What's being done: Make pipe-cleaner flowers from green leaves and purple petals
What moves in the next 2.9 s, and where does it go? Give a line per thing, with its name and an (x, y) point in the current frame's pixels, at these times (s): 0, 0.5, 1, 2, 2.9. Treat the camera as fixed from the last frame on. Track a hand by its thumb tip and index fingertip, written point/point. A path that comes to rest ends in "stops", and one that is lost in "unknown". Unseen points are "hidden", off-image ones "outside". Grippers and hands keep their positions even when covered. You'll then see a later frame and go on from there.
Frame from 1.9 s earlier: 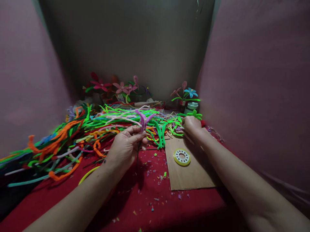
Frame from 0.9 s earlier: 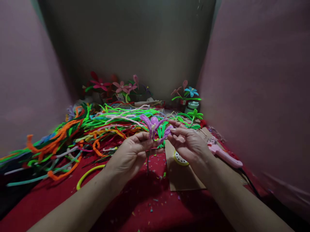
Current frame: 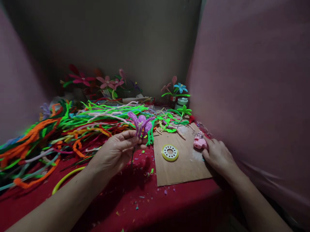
purple pipe-cleaner flower with stem: (140, 124) (138, 124) (115, 110) (123, 115) (123, 115)
purple pipe-cleaner petal: (148, 126) (146, 125) (125, 110) (130, 117) (129, 117)
pink hot glue gun: (201, 142) (189, 135) (157, 115) (154, 131) (152, 132)
left hand: (140, 139)/(139, 135) (138, 139)/(137, 134) (120, 123)/(118, 119) (127, 128)/(128, 123) (127, 128)/(127, 125)

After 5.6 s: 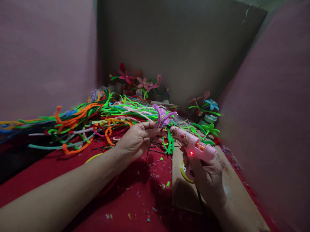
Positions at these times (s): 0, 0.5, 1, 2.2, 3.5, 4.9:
purple pipe-cleaner flower with stem: (161, 117) (161, 116) (160, 115) (175, 130) (174, 128) (178, 132)
purple pipe-cleaner petal: (166, 121) (165, 121) (165, 120) (182, 135) hidden hidden
pink hot glue gun: (195, 146) (199, 146) (202, 147) (239, 187) stops
left hand: (161, 131)/(161, 128) (161, 129)/(160, 126) (160, 129)/(159, 127) (175, 147)/(172, 146) (170, 143)/(165, 139) (173, 148)/(172, 148)

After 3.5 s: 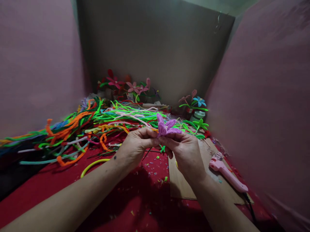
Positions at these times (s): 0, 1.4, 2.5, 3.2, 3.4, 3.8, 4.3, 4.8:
purple pipe-cleaner flower with stem: (164, 128) (168, 131) (156, 124) (165, 132) (166, 134) (164, 132) (166, 134) (166, 135)
left hand: (162, 141)/(157, 138) (165, 145)/(164, 145) (160, 140)/(157, 138) (164, 150)/(163, 148) (166, 152)/(163, 150) (166, 146)/(162, 144) (167, 148)/(165, 144) (164, 147)/(162, 150)
right hand: (161, 136)/(161, 141) (162, 141)/(165, 140) (169, 139)/(170, 135) (173, 137)/(176, 136) (172, 137)/(176, 138) (168, 141)/(173, 137) (164, 143)/(163, 141) (162, 144)/(163, 145)

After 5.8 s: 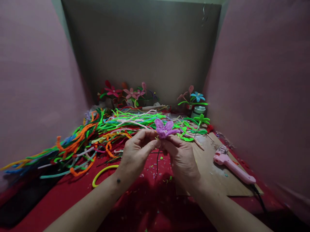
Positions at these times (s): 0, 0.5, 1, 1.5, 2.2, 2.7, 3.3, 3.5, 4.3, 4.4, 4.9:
purple pipe-cleaner flower with stem: (165, 130) (160, 136) (160, 132) (163, 131) (151, 123) (151, 124) (151, 125) (152, 126) (165, 136) (166, 136) (159, 130)
purple pipe-cleaner petal: hidden hidden hidden hidden hidden hidden hidden (183, 122) (175, 135) (177, 136) (176, 140)
left hand: (160, 141)/(159, 136) (159, 142)/(156, 146) (159, 139)/(156, 139) (158, 149)/(162, 138) (154, 134)/(156, 136) (155, 135)/(155, 137) (155, 136)/(154, 138) (158, 138)/(158, 138) (166, 148)/(170, 147) (167, 148)/(171, 147) (161, 141)/(163, 142)
right hand: (163, 140)/(159, 139) (159, 146)/(155, 148) (159, 143)/(157, 148) (160, 140)/(158, 140) (165, 136)/(161, 135) (187, 137)/(185, 135) (189, 127)/(193, 129) (185, 129)/(187, 130) (177, 137)/(175, 141) (177, 137)/(177, 141) (214, 153)/(212, 146)

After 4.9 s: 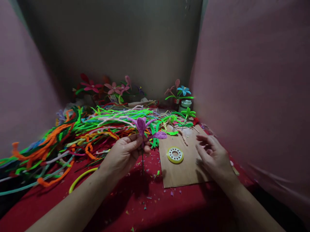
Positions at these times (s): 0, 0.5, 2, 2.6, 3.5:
purple pipe-cleaner flower with stem: (141, 126) (143, 127) (120, 116) stops
purple pipe-cleaner petal: (160, 135) (160, 137) (136, 121) stops
pink hot glue gun: (210, 149) (211, 145) (147, 132) (147, 133) (149, 132)
left hand: (144, 138)/(146, 139) (145, 140)/(147, 140) (126, 125)/(129, 129) stops
right hand: (197, 144)/(195, 138) (211, 150)/(210, 147) (156, 140)/(155, 142) (156, 140)/(157, 143) (156, 138)/(158, 137)

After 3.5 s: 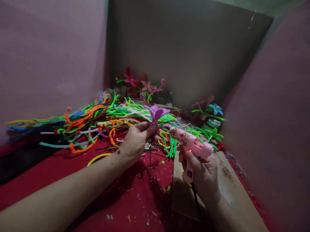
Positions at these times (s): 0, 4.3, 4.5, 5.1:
pink hot glue gun: (193, 144) (188, 148) (194, 147) (231, 182)
right hand: (185, 151)/(184, 149) (181, 156)/(178, 143) (184, 156)/(182, 145) (231, 186)/(230, 179)

